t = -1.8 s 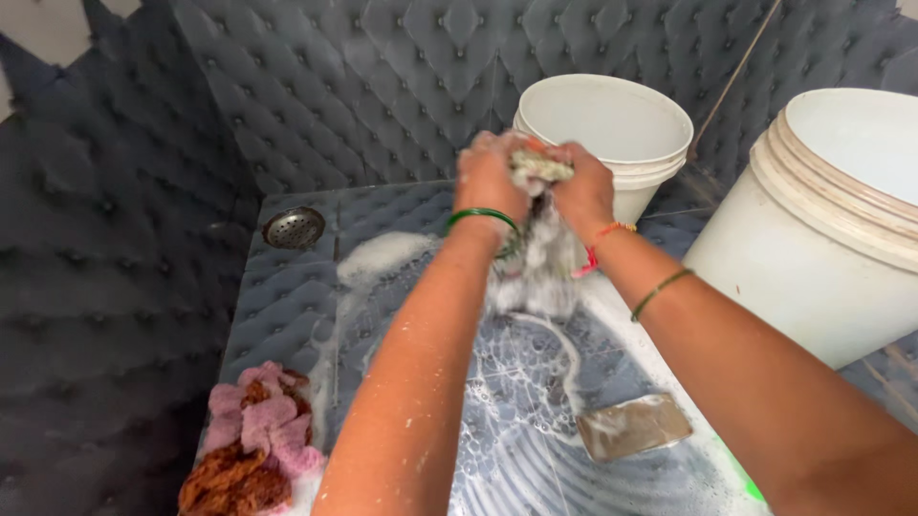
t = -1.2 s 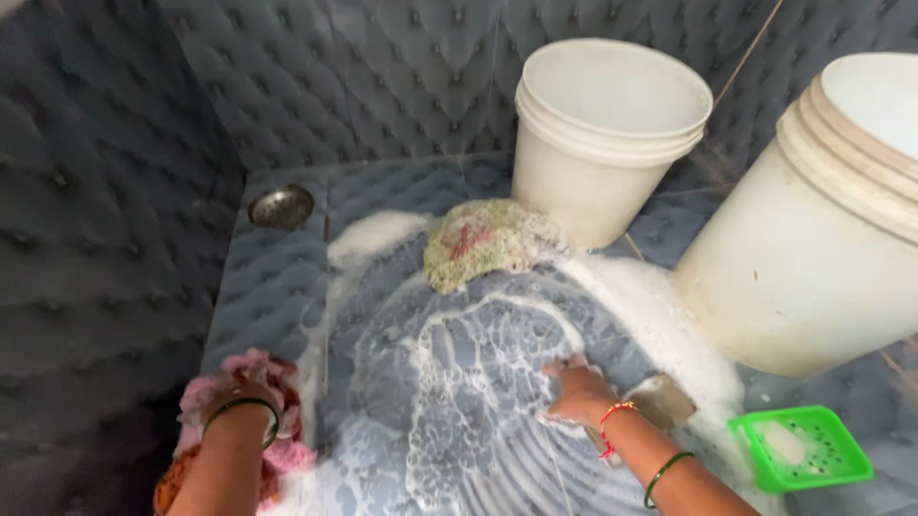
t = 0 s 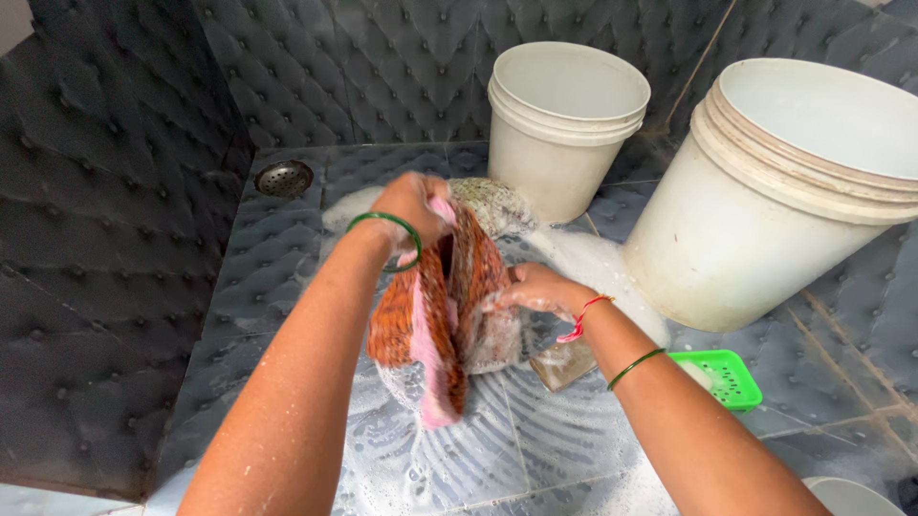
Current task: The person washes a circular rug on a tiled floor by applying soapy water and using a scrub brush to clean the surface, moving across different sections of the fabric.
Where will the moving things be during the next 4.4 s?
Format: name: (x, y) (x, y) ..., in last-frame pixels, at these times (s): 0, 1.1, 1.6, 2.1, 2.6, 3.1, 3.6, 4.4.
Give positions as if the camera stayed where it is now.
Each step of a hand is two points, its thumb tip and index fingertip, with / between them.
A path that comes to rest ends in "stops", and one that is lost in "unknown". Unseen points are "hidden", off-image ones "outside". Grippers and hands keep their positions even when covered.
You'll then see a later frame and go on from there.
round pink and orange knitted rug: (439, 308) (422, 314) (425, 312) (423, 325) (426, 144) (447, 285) (441, 292) (458, 356)
rectangular brown scrub brush: (565, 363) (576, 334) (604, 296) stops
left hand: (444, 226)/(441, 216) (404, 281)/(402, 270) (379, 287)/(381, 273) (370, 284)/(360, 278) (273, 70)/(281, 96) (383, 326)/(381, 335) (336, 363)/(331, 366) (369, 396)/(353, 374)
right hand: (493, 303)/(496, 286) (557, 378)/(521, 320) (467, 315)/(479, 279) (489, 291)/(495, 284) (575, 124)/(575, 93) (552, 341)/(540, 330) (504, 360)/(489, 335) (559, 425)/(551, 424)

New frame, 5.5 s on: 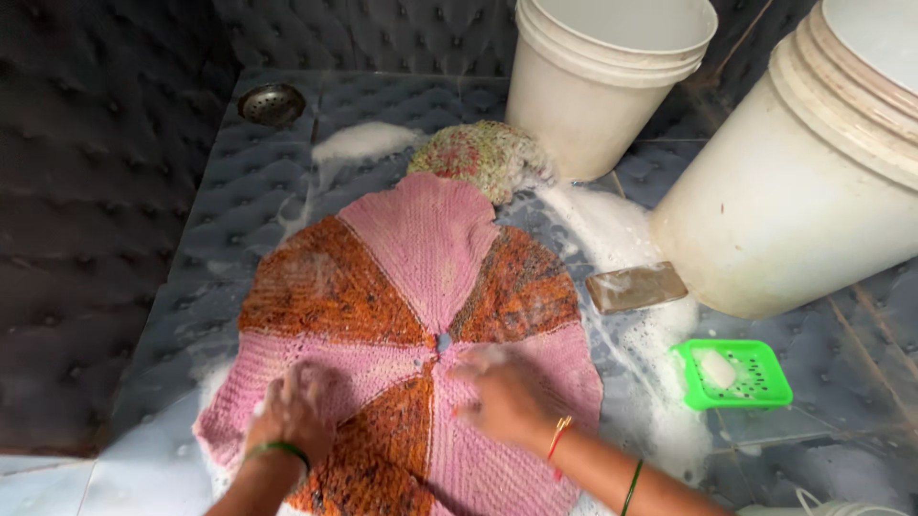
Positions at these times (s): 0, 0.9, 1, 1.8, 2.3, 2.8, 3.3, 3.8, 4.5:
round pink and orange knitted rug: (435, 348) (450, 330) stops
rectangular brown scrub brush: (635, 288) (635, 288) (661, 283) (551, 330) (529, 351) (533, 360) (527, 336) (530, 271) (510, 354)
left hand: (313, 410)/(313, 367) (500, 377)/(485, 324) (504, 388)/(485, 332) (540, 458)/(544, 414) (540, 468)/(537, 437) (553, 460)/(553, 437) (554, 454)/(557, 437) (556, 448)/(560, 430) (557, 446)/(563, 426)
right hand: (456, 416)/(451, 378) (610, 309)/(585, 259) (637, 307)/(611, 260) (502, 359)/(512, 292) (476, 373)/(495, 300) (486, 367)/(503, 304) (480, 351)/(492, 284) (488, 281)/(511, 245) (461, 389)/(458, 320)

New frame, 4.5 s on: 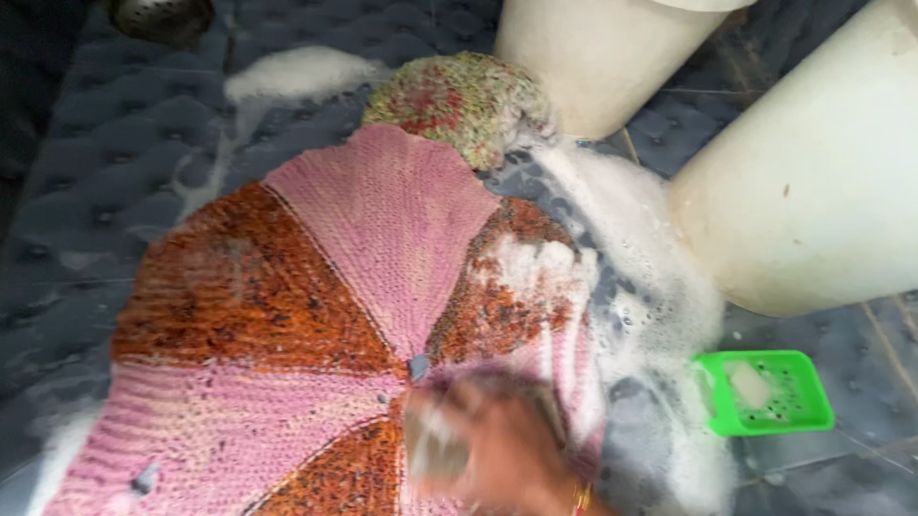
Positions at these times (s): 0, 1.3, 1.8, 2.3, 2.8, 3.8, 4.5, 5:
rectangular brown scrub brush: (480, 433) (528, 272) (512, 248) (488, 234) (475, 293) (412, 333) (480, 261) (465, 249)
left hand: (522, 483)/(529, 458) (427, 394)/(428, 347) (430, 404)/(429, 355) (434, 402)/(431, 365) (439, 407)/(440, 377) (421, 425)/(415, 396) (405, 412)/(407, 393) (411, 403)/(414, 383)
right hand: (409, 486)/(403, 391) (488, 286)/(499, 243) (466, 261)/(475, 230) (454, 237)/(467, 190) (447, 311)/(451, 244) (420, 376)/(395, 333) (457, 272)/(467, 226) (449, 266)/(451, 223)

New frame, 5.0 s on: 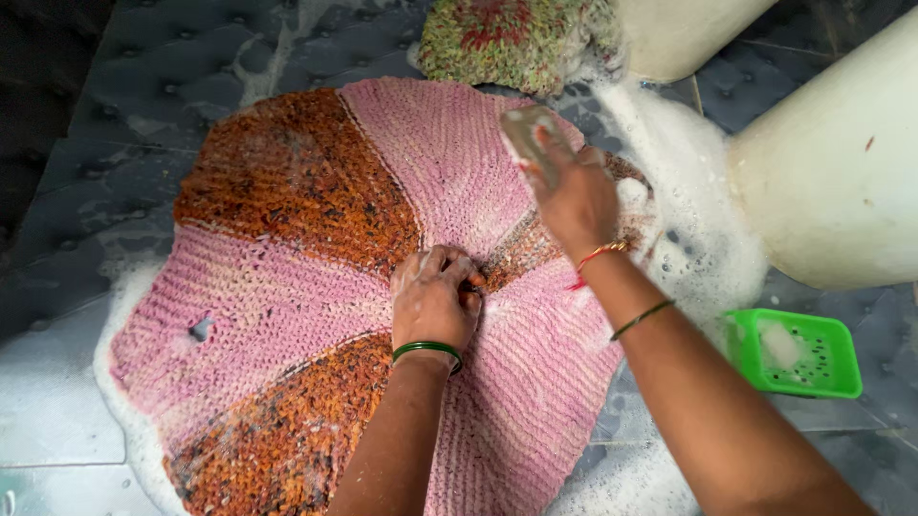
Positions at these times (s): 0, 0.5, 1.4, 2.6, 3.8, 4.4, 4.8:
rectangular brown scrub brush: (545, 152) (552, 152) (494, 148) (456, 207) (643, 216) (508, 154) (524, 145)
left hand: (471, 299)/(475, 281) (465, 296)/(471, 280) (463, 303)/(464, 288) (474, 300)/(473, 279) (474, 334)/(466, 273) (462, 323)/(464, 300) (452, 333)/(460, 308)
right hand: (522, 172)/(531, 126) (528, 167)/(534, 120) (471, 173)/(476, 120) (455, 248)/(438, 201) (615, 240)/(649, 177) (497, 188)/(496, 131) (508, 172)/(505, 118)

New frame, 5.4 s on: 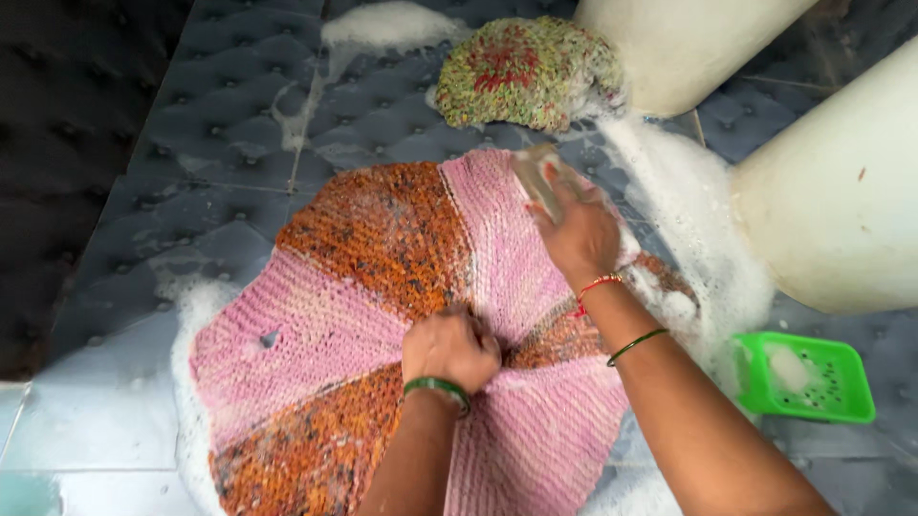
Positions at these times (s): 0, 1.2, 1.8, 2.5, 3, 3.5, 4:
rectangular brown scrub brush: (552, 189) (450, 257) (501, 185) (446, 197) (412, 222) (411, 220) (440, 193)
left hand: (482, 333)/(472, 334) (483, 349)/(473, 349) (447, 337)/(420, 269) (452, 363)/(452, 298) (442, 364)/(445, 298) (446, 363)/(447, 303) (441, 341)/(441, 311)
right hand: (528, 207)/(547, 161) (447, 298)/(430, 246) (492, 225)/(501, 159) (438, 237)/(436, 179) (410, 269)/(395, 213) (407, 258)/(388, 194) (470, 219)/(502, 178)

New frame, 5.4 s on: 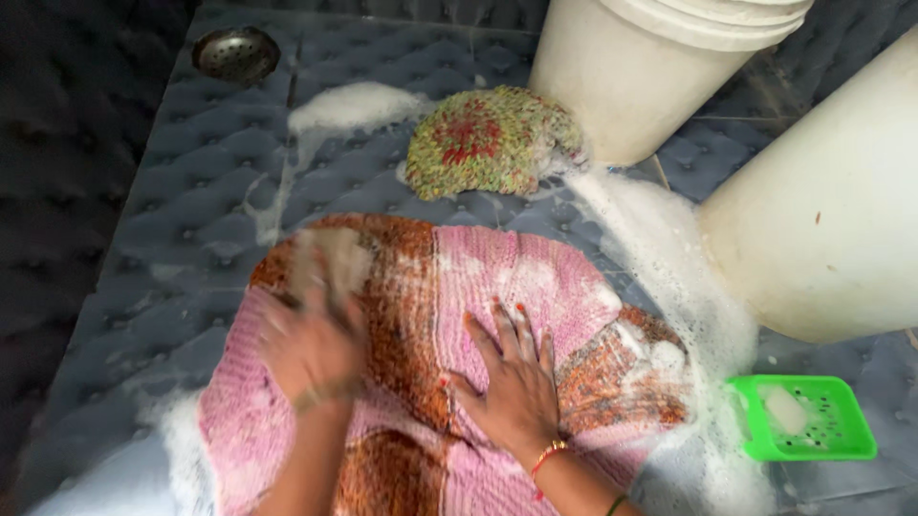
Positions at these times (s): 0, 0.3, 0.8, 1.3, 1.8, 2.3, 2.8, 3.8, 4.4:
rectangular brown scrub brush: (328, 281) (359, 285) (388, 255) (425, 298) (417, 303) (438, 308) (296, 309) (212, 317) (322, 284)
left hand: (349, 301)/(313, 263) (376, 313)/(357, 264) (399, 283)/(401, 230) (428, 332)/(409, 303) (407, 333)/(409, 282) (430, 335)/(412, 303) (305, 334)/(283, 287) (223, 335)/(200, 284) (316, 289)/(295, 262)

